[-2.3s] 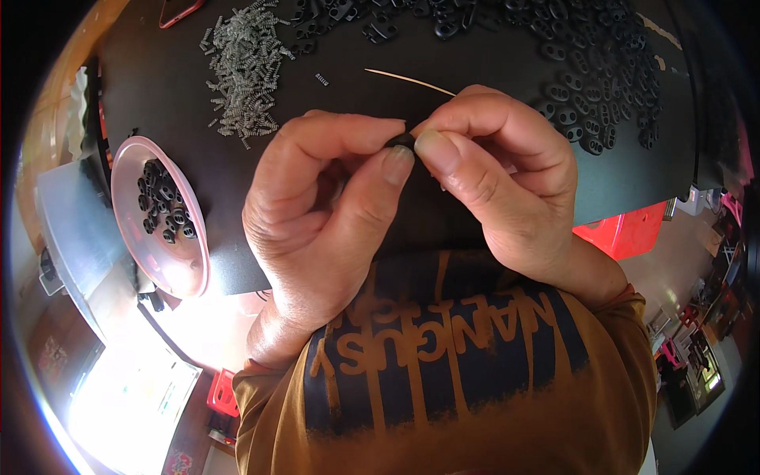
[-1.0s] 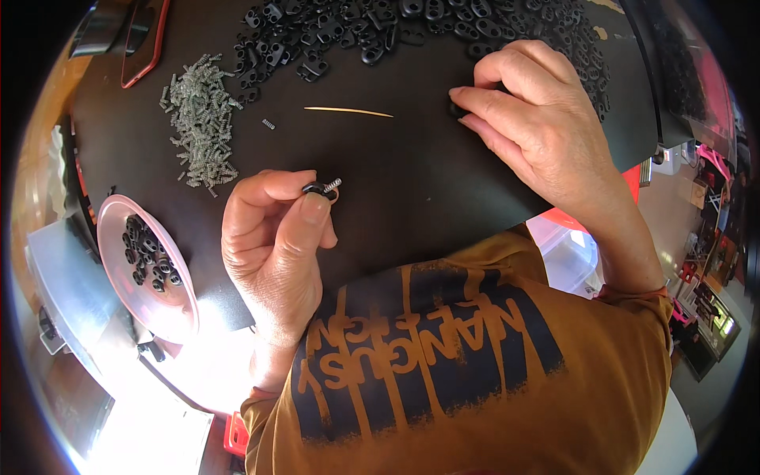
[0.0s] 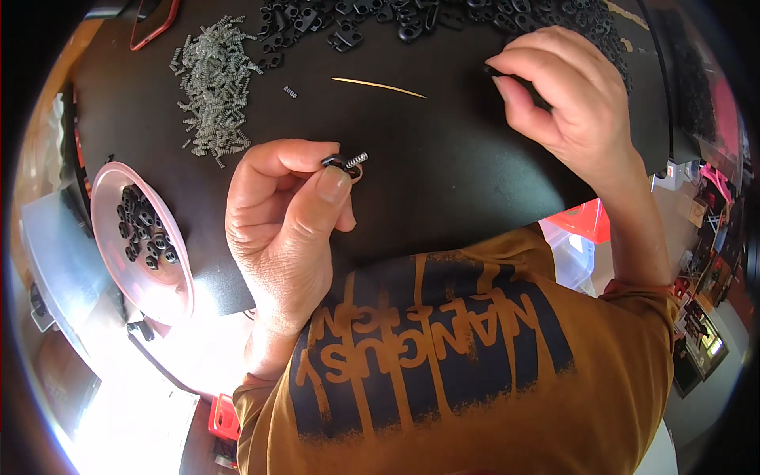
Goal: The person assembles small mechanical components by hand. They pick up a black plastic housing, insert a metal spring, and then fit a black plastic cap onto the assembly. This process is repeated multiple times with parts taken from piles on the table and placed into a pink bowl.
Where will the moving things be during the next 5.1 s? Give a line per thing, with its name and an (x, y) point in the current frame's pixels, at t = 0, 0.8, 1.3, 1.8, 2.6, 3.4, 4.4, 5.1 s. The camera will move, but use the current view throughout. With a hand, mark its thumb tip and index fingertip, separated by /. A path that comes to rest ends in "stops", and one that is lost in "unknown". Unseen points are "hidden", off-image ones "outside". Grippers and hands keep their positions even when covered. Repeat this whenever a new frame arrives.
black plastic plunger insert: (338, 164) (344, 174) (348, 178) (327, 169) (344, 169) (354, 163) (364, 176) (367, 180)
small metal spring: (357, 159) (366, 173) (374, 178) (349, 166) (368, 166) hidden (367, 149) hidden
black oval plastic shell: (493, 70) (432, 140) (389, 182) (373, 160) (367, 154) (363, 151) (364, 155) (366, 175)
left hand: (328, 170)/(327, 148) (333, 186)/(332, 162) (343, 192)/(330, 159) (316, 180)/(321, 153) (336, 177)/(332, 159) (345, 175)/(336, 140) (358, 215)/(343, 129) (365, 203)/(345, 157)
right hand: (510, 75)/(503, 59) (455, 155)/(424, 127) (416, 195)/(384, 172) (395, 170)/(359, 139) (407, 168)/(374, 110) (400, 157)/(361, 122) (387, 193)/(349, 115) (395, 191)/(356, 138)

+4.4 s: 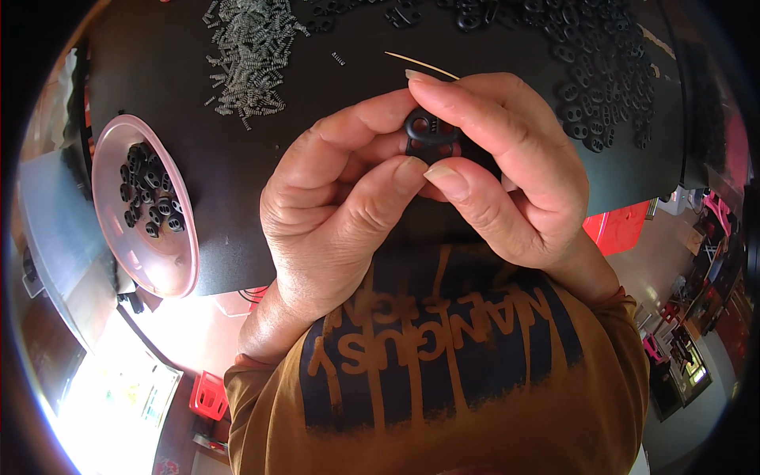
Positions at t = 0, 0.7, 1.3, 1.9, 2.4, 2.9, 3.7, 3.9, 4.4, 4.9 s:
black plastic plunger insert: (425, 152) (428, 157) (128, 220) hidden hidden hidden hidden hidden hidden hidden
black oval plastic shell: (430, 131) (429, 152) (126, 217) hidden hidden hidden hidden hidden hidden hidden
small metal spring: (337, 58) (337, 58) (337, 58) (337, 58) (349, 56) (359, 54) hidden hidden hidden hidden
black plastic plunger insert: (403, 15) (403, 15) (403, 15) (403, 15) (403, 15) (403, 15) (403, 15) (403, 15) (403, 15) (413, 39)
left hand: (414, 193)/(407, 102) (418, 182)/(407, 130) (133, 263)/(114, 201) (308, 94)/(316, 63) (329, 66)/(330, 54) (322, 78)/(327, 68) (349, 100)/(340, 95) (398, 130)/(390, 137) (374, 71)/(382, 55) (402, 28)/(393, 11)
right hand: (444, 174)/(423, 87) (456, 172)/(428, 111) (435, 185)/(420, 137) (393, 227)/(377, 209) (399, 244)/(382, 222) (419, 178)/(421, 173) (438, 153)/(423, 167) (453, 130)/(425, 162) (449, 159)/(439, 175) (451, 177)/(446, 196)

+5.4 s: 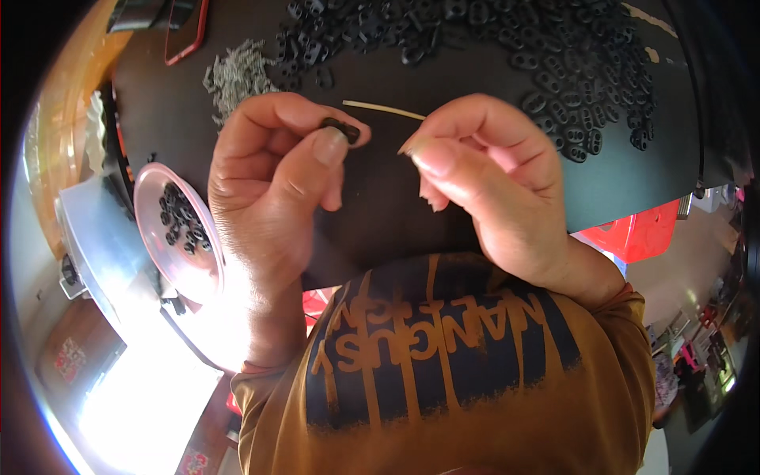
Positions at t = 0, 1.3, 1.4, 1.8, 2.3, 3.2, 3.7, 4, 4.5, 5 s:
small metal spring: hidden hidden (378, 184) (384, 194) (386, 202) (389, 203) (398, 216) (383, 208) (374, 206) (378, 203)
black plastic plunger insert: (340, 129) (371, 184) (366, 180) (371, 188) (369, 199) (373, 202) (385, 210) (369, 200) (360, 198) (367, 201)
black oval plastic shell: (549, 139) (549, 139) (549, 139) (549, 139) (549, 139) (526, 152) (485, 178) (433, 175) (409, 183) (393, 175)
left hand: (330, 137)/(314, 114) (358, 197)/(352, 170) (355, 194)/(350, 167) (360, 201)/(358, 170) (362, 209)/(356, 183) (364, 213)/(358, 193) (359, 226)/(363, 204) (361, 219)/(353, 165) (358, 212)/(354, 166) (368, 208)/(362, 173)
right hand: (435, 158)/(418, 155) (396, 195)/(386, 176) (397, 196)/(382, 175) (423, 214)/(412, 188) (562, 173)/(574, 163) (533, 171)/(543, 154) (501, 190)/(505, 175) (450, 196)/(445, 168) (439, 194)/(411, 154) (432, 167)/(394, 142)

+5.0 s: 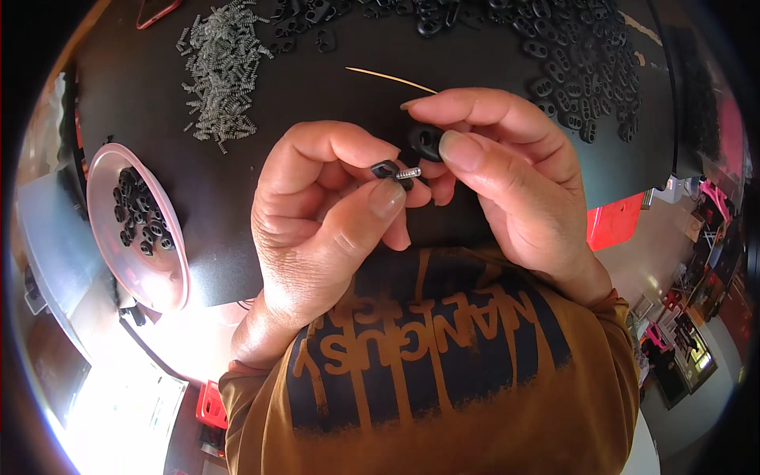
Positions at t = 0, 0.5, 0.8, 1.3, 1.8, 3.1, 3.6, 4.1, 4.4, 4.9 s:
small metal spring: (408, 173) (408, 165) (402, 162) (410, 154) (418, 145) (420, 158) hidden hidden hidden hidden
black plastic plunger insert: (389, 172) (391, 164) (389, 162) (400, 167) (407, 165) (421, 177) (411, 161) (131, 259) hidden hidden
black oval plastic shell: (427, 141) (419, 140) (415, 146) (416, 153) (419, 146) (424, 162) (412, 155) (130, 257) hidden hidden
left hand: (391, 180)/(381, 140) (392, 180)/(375, 137) (392, 181)/(375, 137) (394, 190)/(382, 136) (401, 189)/(389, 107) (407, 216)/(390, 133) (418, 191)/(408, 134) (123, 301)/(91, 301) (261, 191)/(244, 166) (228, 153)/(218, 158)
right hand: (470, 136)/(421, 107) (451, 165)/(420, 113) (443, 168)/(420, 121) (446, 167)/(427, 129) (441, 178)/(413, 117) (455, 198)/(409, 131) (452, 179)/(420, 111) (415, 195)/(383, 167) (390, 220)/(362, 207) (385, 226)/(359, 211)

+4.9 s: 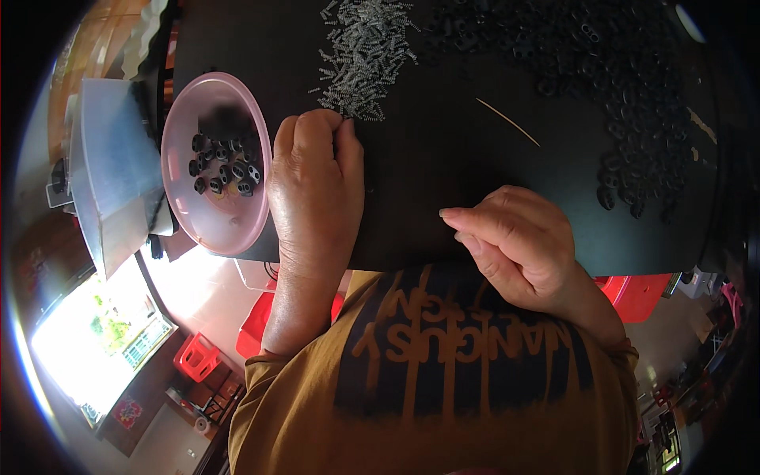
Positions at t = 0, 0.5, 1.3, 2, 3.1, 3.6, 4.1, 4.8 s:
left hand: (343, 128)/(333, 128) (438, 189)/(437, 187) (527, 149)/(550, 140) (591, 153)/(604, 149) (533, 79)/(548, 67) (534, 95)/(547, 77) (523, 95)/(538, 83) (580, 107)/(591, 98)
right hand: (467, 236)/(456, 216) (479, 225)/(467, 203) (506, 265)/(503, 260) (503, 289)/(502, 286) (501, 279)/(499, 275) (498, 277)/(501, 274) (507, 268)/(506, 266) (506, 265)/(510, 260)

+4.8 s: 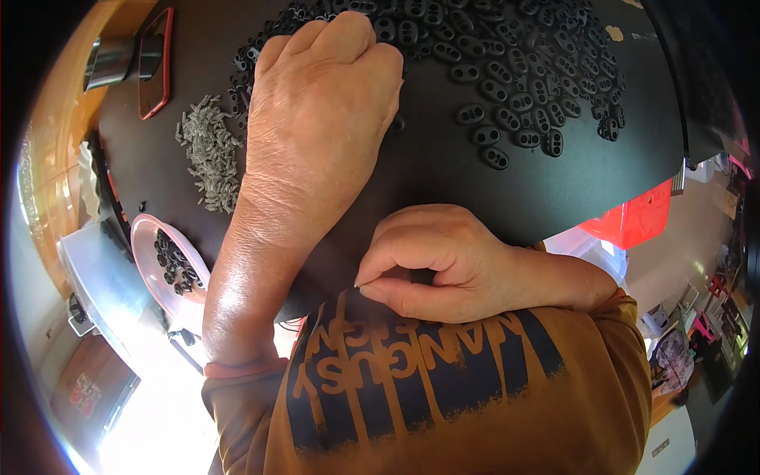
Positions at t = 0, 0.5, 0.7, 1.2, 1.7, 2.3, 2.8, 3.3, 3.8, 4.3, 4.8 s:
small metal spring: hidden hidden hidden hidden hidden (400, 198) (410, 199) (406, 200) (397, 199) (387, 198) (354, 213)
black plastic plunger insert: hidden hidden hidden (391, 185) (391, 189) (391, 196) (382, 200) (374, 197) (385, 198) (372, 192) (361, 233)
left hand: (398, 80)/(402, 63) (407, 71)/(409, 64) (381, 75)/(381, 74) (365, 188)/(372, 185) (366, 196)/(368, 185) (356, 175)/(387, 157) (359, 210)/(368, 167) (359, 205)/(358, 168) (366, 211)/(366, 182) (358, 207)/(356, 162) (351, 244)/(348, 227)
right hand: (380, 290)/(380, 284) (381, 291)/(387, 283) (391, 270)/(393, 267) (423, 216)/(409, 202) (418, 210)/(409, 194) (415, 199)/(407, 189) (418, 212)/(404, 188) (414, 210)/(402, 192) (408, 213)/(401, 195) (404, 223)/(395, 182) (375, 248)/(371, 232)

